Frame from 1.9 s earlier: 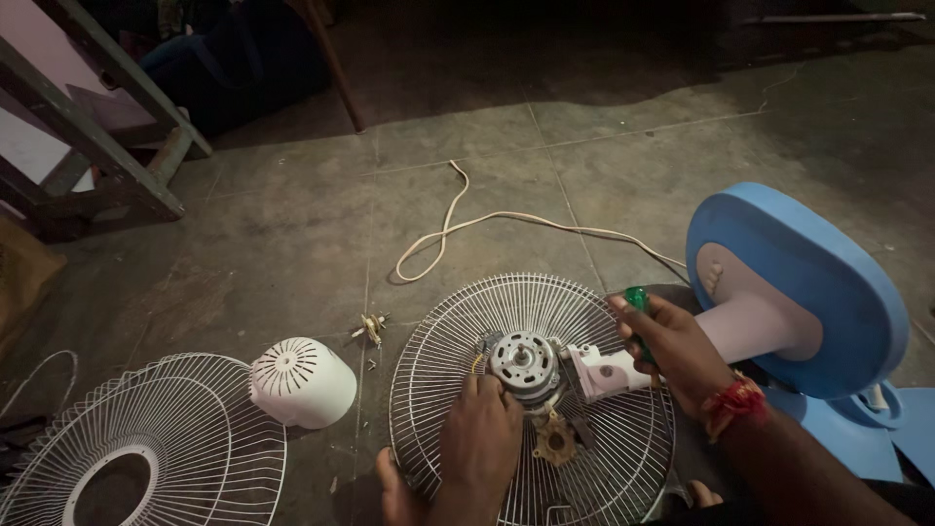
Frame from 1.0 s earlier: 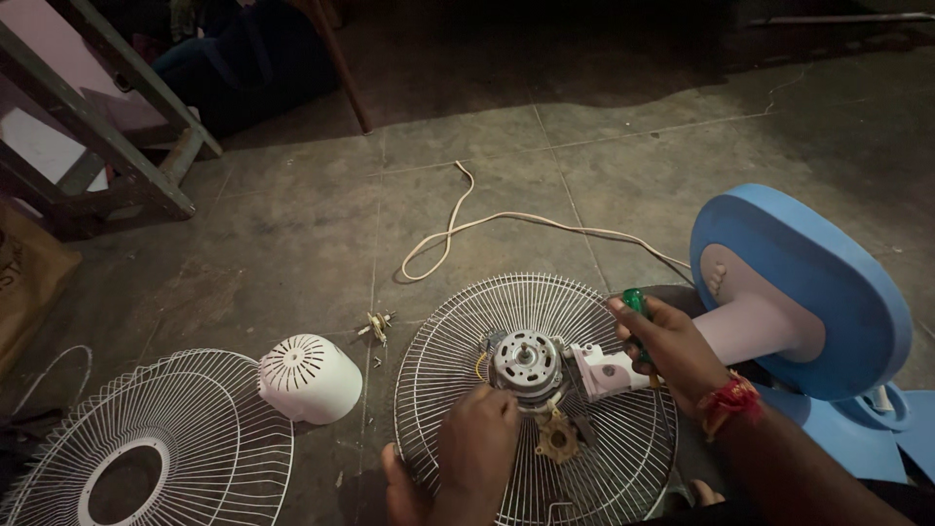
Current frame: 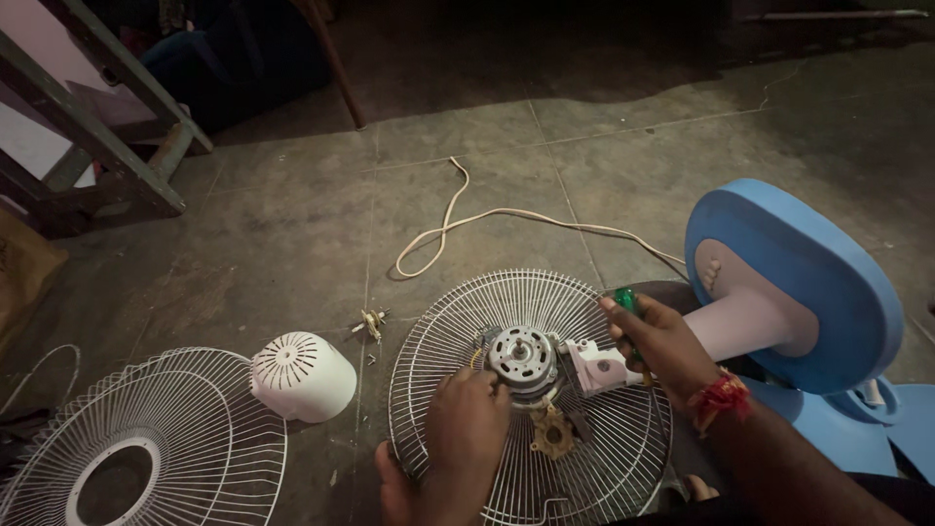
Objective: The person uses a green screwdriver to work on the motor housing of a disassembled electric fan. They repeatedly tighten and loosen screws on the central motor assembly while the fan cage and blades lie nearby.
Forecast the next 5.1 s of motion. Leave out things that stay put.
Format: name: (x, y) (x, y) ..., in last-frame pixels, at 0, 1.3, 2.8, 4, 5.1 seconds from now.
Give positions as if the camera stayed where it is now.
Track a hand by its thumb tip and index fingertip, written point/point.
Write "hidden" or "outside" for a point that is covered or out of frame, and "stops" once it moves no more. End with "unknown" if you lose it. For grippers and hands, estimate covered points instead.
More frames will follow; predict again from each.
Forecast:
green-handled screwdriver: (630, 317) (578, 361) (590, 356) (612, 329) (573, 355)
table fan body with blue base, motor and rear cage: (614, 365) (614, 365) (641, 350) (593, 327) (566, 291)
left hand: (503, 391)/(493, 381) (500, 393)/(490, 387) (559, 376)/(491, 331) (540, 383)/(504, 319) (552, 389)/(512, 330)
right hand: (607, 305)/(609, 321) (551, 370)/(556, 364) (580, 359)/(577, 342) (603, 351)/(608, 307) (547, 356)/(562, 345)

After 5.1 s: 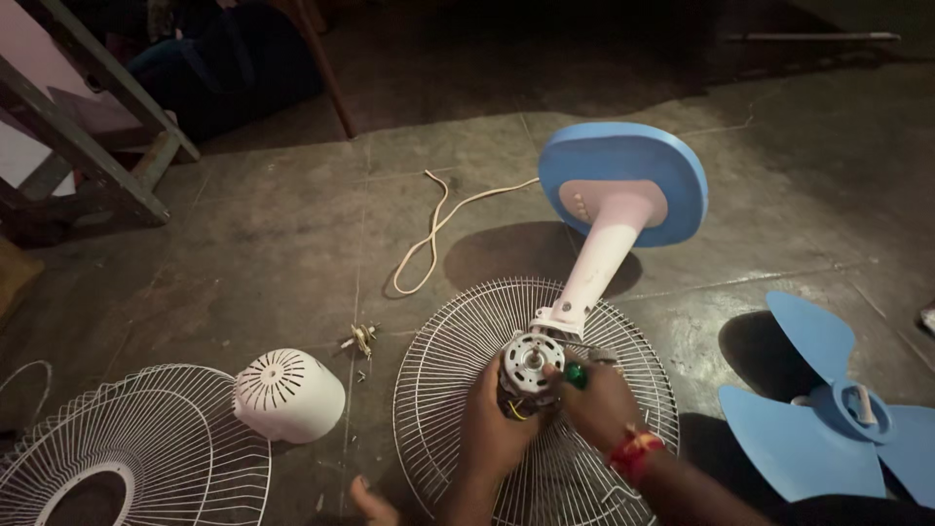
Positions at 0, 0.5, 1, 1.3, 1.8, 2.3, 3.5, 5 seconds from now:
green-handled screwdriver: (576, 376) (585, 345) (610, 332) (623, 384) (609, 388) (647, 354) (580, 369) hidden
table fan body with blue base, motor and rear cage: (571, 310) (547, 301) (541, 307) (541, 310) (537, 310) stops
left hand: (555, 412)/(514, 349) (610, 422)/(509, 358) (584, 412)/(533, 382) (582, 470)/(528, 408) (596, 478)/(539, 419) (526, 415)/(518, 411) (514, 402)/(516, 394) (551, 409)/(560, 394)
right hand: (549, 377)/(564, 364) (559, 355)/(554, 347) (587, 353)/(571, 332) (588, 397)/(590, 380) (593, 398)/(605, 396) (668, 298)/(643, 359) (584, 335)/(583, 379) (504, 341)/(540, 379)

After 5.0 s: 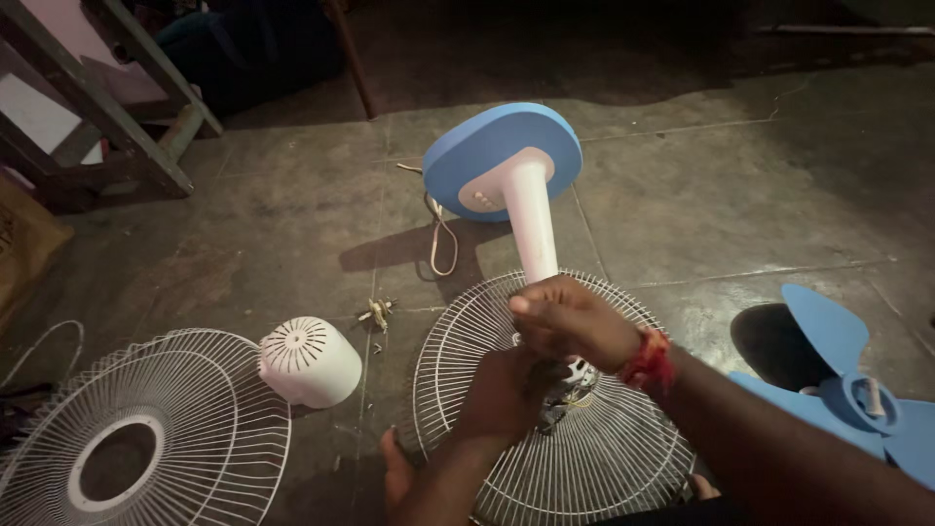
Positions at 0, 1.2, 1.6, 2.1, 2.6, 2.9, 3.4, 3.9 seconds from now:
green-handled screwdriver: hidden hidden (553, 355) (539, 347) hidden hidden hidden (540, 326)
left hand: (556, 371)/(565, 358) (545, 365)/(552, 360) (549, 369)/(549, 351) (542, 364)/(542, 361) (571, 385)/(572, 363) (544, 365)/(548, 355) (552, 370)/(550, 355) (537, 359)/(538, 352)
right hand: (514, 299)/(546, 337) (522, 285)/(539, 320) (542, 279)/(551, 315) (539, 271)/(541, 310) (532, 309)/(566, 341) (510, 298)/(532, 312) (491, 333)/(534, 363) (507, 328)/(524, 323)

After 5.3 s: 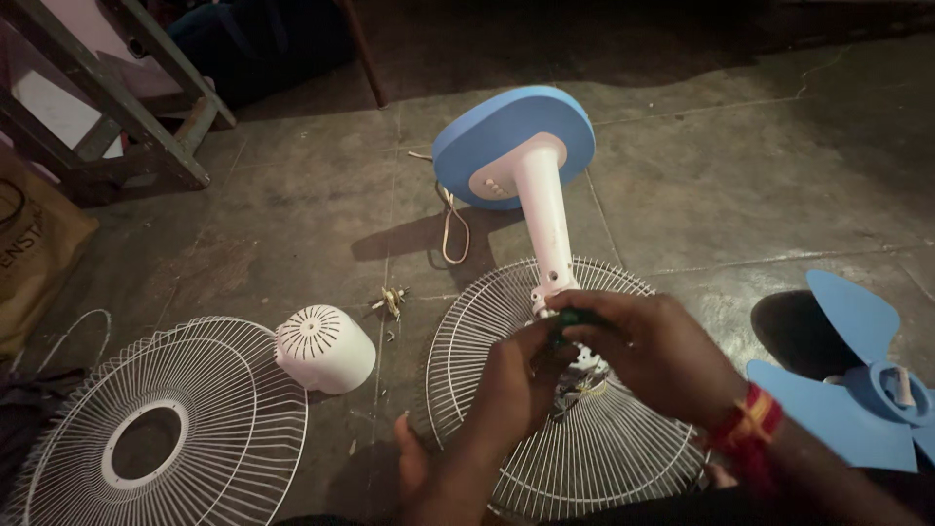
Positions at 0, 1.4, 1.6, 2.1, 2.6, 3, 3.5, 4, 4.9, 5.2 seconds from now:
green-handled screwdriver: (564, 321) (560, 339) (560, 347) (554, 334) (570, 348) (570, 338) (573, 348) (565, 346) (551, 343) (557, 333)
left hand: (567, 351)/(571, 328) (572, 357)/(540, 351) (580, 363)/(572, 333) (568, 353)/(539, 352) (584, 364)/(582, 342) (583, 355)/(558, 337) (583, 365)/(574, 346) (582, 382)/(582, 367) (545, 364)/(553, 352) (550, 375)/(554, 362)
right hand: (571, 339)/(551, 300) (560, 363)/(543, 322) (564, 362)/(536, 315) (545, 358)/(547, 319) (579, 365)/(542, 324) (560, 348)/(558, 323) (586, 342)/(561, 316) (557, 325)/(580, 355) (556, 270)/(544, 305) (552, 296)/(543, 338)

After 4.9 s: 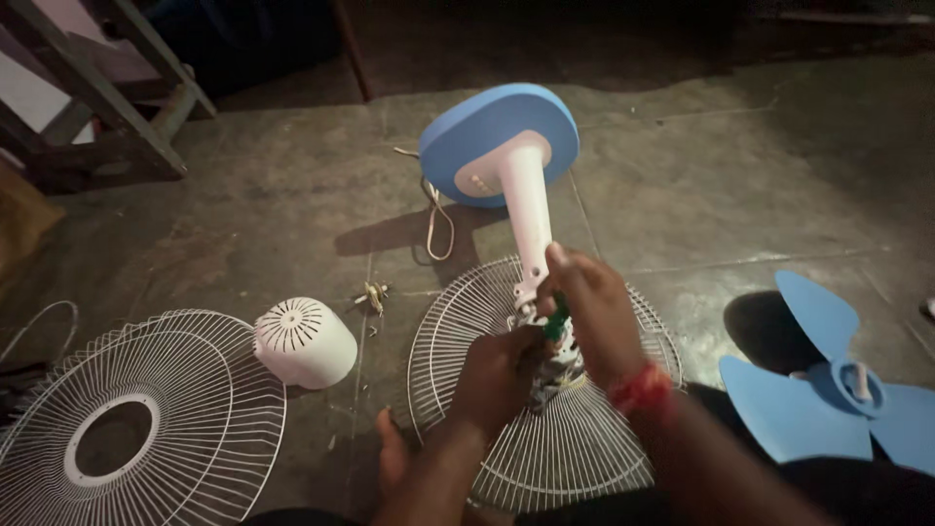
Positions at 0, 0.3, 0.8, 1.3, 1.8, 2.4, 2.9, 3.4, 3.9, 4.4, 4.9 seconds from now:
green-handled screwdriver: (555, 324) (561, 315) (572, 300) (555, 332) (566, 290) (576, 298) (569, 300) (578, 297) (587, 295) (555, 301) (571, 304)
left hand: (547, 348)/(556, 335) (553, 358)/(557, 345) (551, 343)/(550, 340) (505, 280)/(520, 208) (532, 222)/(554, 205) (571, 268)/(561, 233) (527, 279)/(562, 244) (553, 207)/(561, 183) (545, 256)/(574, 236) (580, 309)/(578, 278) (508, 233)/(559, 207)
right hand: (562, 252)/(549, 287) (557, 277)/(547, 320) (545, 280)/(550, 315) (550, 255)/(555, 299) (607, 232)/(581, 193) (621, 236)/(617, 209) (603, 230)/(570, 231) (596, 248)/(579, 214) (683, 220)/(615, 185) (686, 238)/(615, 197) (600, 265)/(583, 229)

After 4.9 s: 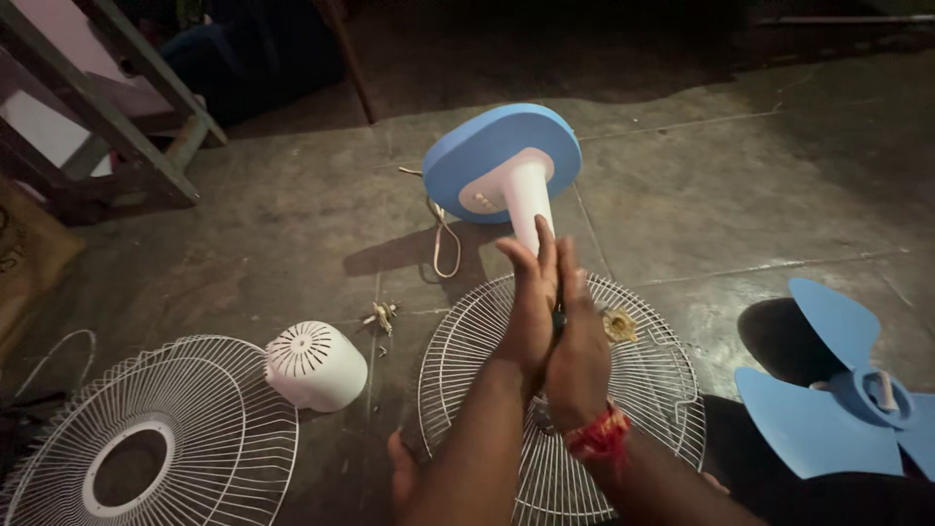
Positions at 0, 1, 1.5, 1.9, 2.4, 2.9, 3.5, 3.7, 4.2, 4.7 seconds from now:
green-handled screwdriver: (560, 317) (456, 351) (456, 351) (379, 305) (395, 301) (550, 331) (551, 301) (545, 307) (550, 317) (552, 327)
brownish gearbox housing: (618, 324) (618, 324) (585, 320) (595, 314) (599, 319) (627, 310) hidden hidden hidden hidden
left hand: (494, 250)/(545, 221) (497, 313)/(505, 292) (439, 354)/(427, 350) (398, 345)/(392, 318) (391, 317)/(382, 309) (568, 322)/(558, 293) (559, 319)/(552, 280) (557, 321)/(552, 283) (569, 334)/(549, 302) (581, 341)/(545, 320)
right hand: (585, 279)/(568, 242) (603, 315)/(558, 274) (575, 321)/(572, 317) (602, 302)/(594, 309) (606, 293)/(597, 298) (551, 367)/(542, 287) (561, 334)/(552, 277) (556, 336)/(547, 283) (559, 359)/(548, 299) (561, 353)/(564, 315)

